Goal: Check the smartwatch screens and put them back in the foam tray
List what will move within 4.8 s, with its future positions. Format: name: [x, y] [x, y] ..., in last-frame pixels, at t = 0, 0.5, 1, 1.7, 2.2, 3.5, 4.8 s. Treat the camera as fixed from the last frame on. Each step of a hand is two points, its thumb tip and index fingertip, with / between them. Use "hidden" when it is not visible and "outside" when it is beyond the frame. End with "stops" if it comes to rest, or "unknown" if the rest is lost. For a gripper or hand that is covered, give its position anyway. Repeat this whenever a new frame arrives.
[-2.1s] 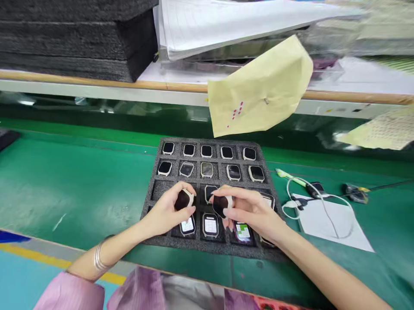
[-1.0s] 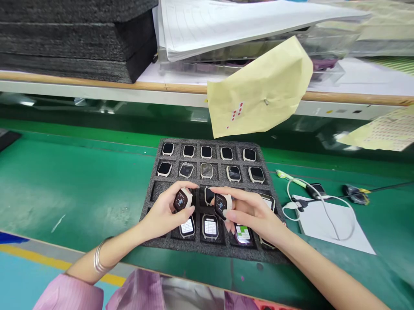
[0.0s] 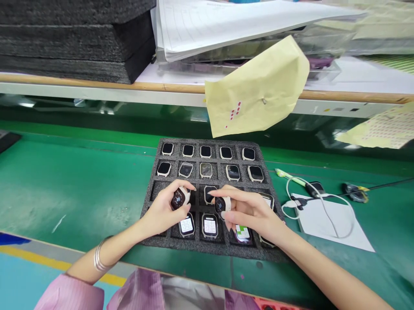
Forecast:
silver smartwatch: [180, 198] [181, 196] [179, 195] [188, 195] [189, 199] [165, 188] [174, 192]
left hand: [187, 204]/[193, 191] [189, 202]/[194, 186] [186, 201]/[191, 187] [189, 200]/[194, 181] [192, 204]/[199, 184] [173, 194]/[175, 176] [182, 197]/[186, 186]
right hand: [221, 213]/[210, 193] [223, 207]/[212, 188] [226, 207]/[214, 186] [220, 203]/[209, 181] [220, 202]/[210, 181] [206, 197]/[207, 195] [214, 195]/[201, 179]

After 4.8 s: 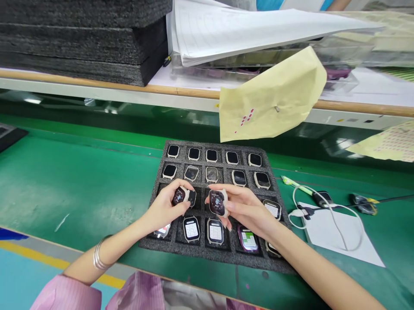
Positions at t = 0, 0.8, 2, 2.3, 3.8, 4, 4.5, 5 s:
silver smartwatch: [180, 196] [179, 196] [180, 197] [180, 196] [190, 200] [189, 197] [189, 199] [170, 191]
left hand: [189, 202]/[193, 191] [188, 203]/[192, 189] [187, 204]/[193, 191] [187, 203]/[192, 189] [190, 204]/[198, 186] [192, 201]/[197, 183] [196, 196]/[198, 186] [176, 185]/[177, 179]
right hand: [223, 203]/[210, 185] [222, 204]/[208, 186] [221, 205]/[209, 188] [223, 205]/[210, 186] [213, 206]/[206, 185] [214, 220]/[206, 181] [210, 207]/[202, 188] [183, 201]/[190, 196]

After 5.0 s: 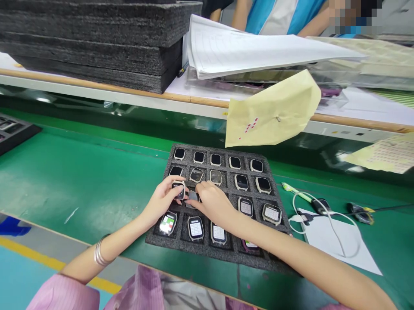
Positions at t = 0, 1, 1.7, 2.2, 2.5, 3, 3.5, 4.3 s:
silver smartwatch: [179, 190] [182, 187] [186, 201] [187, 203] [185, 201] stops
silver smartwatch: [193, 196] [209, 198] [213, 200] stops
left hand: [184, 185]/[185, 180] [193, 190]/[191, 175] [193, 208]/[198, 194] [193, 209]/[200, 196] [193, 207]/[197, 194] [194, 204]/[197, 189] stops
right hand: [189, 202]/[195, 197] [212, 198]/[201, 181] [218, 199]/[204, 184] [216, 204]/[203, 188] [215, 205]/[203, 189] [215, 209]/[203, 190] [215, 206]/[204, 188] [216, 206]/[206, 187]

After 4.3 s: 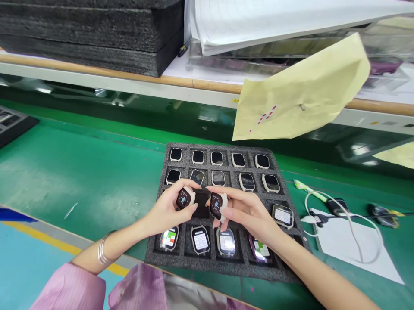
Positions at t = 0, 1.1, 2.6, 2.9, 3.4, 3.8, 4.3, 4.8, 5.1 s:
left hand: [195, 204]/[198, 189] [189, 200]/[199, 180] [193, 209]/[199, 196] [196, 208]/[200, 195] [195, 205]/[198, 192] [195, 208]/[199, 194] [193, 210]/[199, 196] [193, 207]/[197, 192] [193, 205]/[198, 189]
right hand: [221, 210]/[209, 187] [217, 202]/[209, 177] [219, 216]/[207, 192] [219, 217]/[207, 193] [218, 214]/[207, 192] [218, 217]/[206, 194] [217, 214]/[205, 193] [217, 213]/[206, 191] [219, 211]/[209, 190]

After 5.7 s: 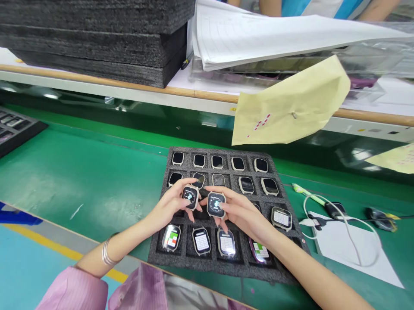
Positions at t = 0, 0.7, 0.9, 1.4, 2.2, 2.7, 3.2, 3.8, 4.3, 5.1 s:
black foam tray: [222, 208] [222, 208] [222, 208] [222, 208] [222, 208] [222, 208] [219, 218] [224, 221] [224, 235] [223, 236]
silver smartwatch: [190, 197] [192, 197] [191, 198] [171, 196] [162, 200] [165, 202] [163, 235] stops
silver smartwatch: [216, 204] [214, 202] [215, 204] [198, 208] [191, 235] stops
silver smartwatch: [198, 179] [198, 179] [198, 179] [198, 179] [196, 178] [195, 183] [210, 180] [243, 160] [253, 164] [221, 200]
silver smartwatch: [175, 179] [175, 179] [175, 179] [175, 179] [175, 179] [175, 179] [168, 195] [174, 195] [175, 197] [188, 194]
left hand: [191, 202]/[198, 181] [190, 205]/[200, 186] [191, 205]/[200, 186] [181, 195]/[184, 182] [176, 199]/[179, 185] [179, 212]/[179, 191] [171, 207]/[170, 198] [175, 199]/[172, 192] [177, 203]/[174, 196] [194, 184]/[199, 182]
right hand: [217, 203]/[205, 187] [216, 202]/[207, 185] [212, 205]/[207, 187] [202, 217]/[192, 197] [193, 183]/[194, 174] [193, 190]/[191, 180] [207, 184]/[206, 176] [234, 158]/[240, 157] [243, 162]/[249, 161] [214, 190]/[217, 190]

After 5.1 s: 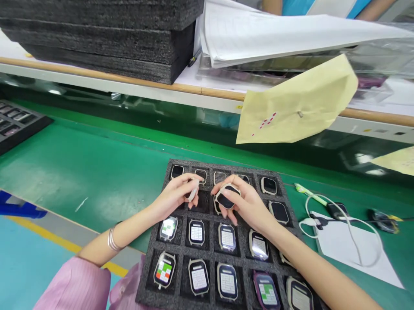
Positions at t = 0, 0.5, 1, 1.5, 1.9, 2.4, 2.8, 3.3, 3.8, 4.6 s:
silver smartwatch: [227, 197] [221, 187] [237, 176] [220, 186] [217, 191] [219, 197] [219, 196] [219, 197] [218, 197] [220, 201]
left hand: [201, 181]/[205, 180] [203, 193]/[201, 183] [204, 198]/[200, 183] [200, 198]/[201, 184] [201, 201]/[204, 187] [200, 207]/[207, 193] stops
right hand: [220, 187]/[223, 188] [223, 193]/[214, 174] [242, 179]/[232, 163] [222, 190]/[214, 174] [218, 199]/[209, 179] [219, 203]/[209, 184] [220, 202]/[209, 184] [220, 201]/[208, 184] [220, 202]/[207, 184] [220, 206]/[208, 189]

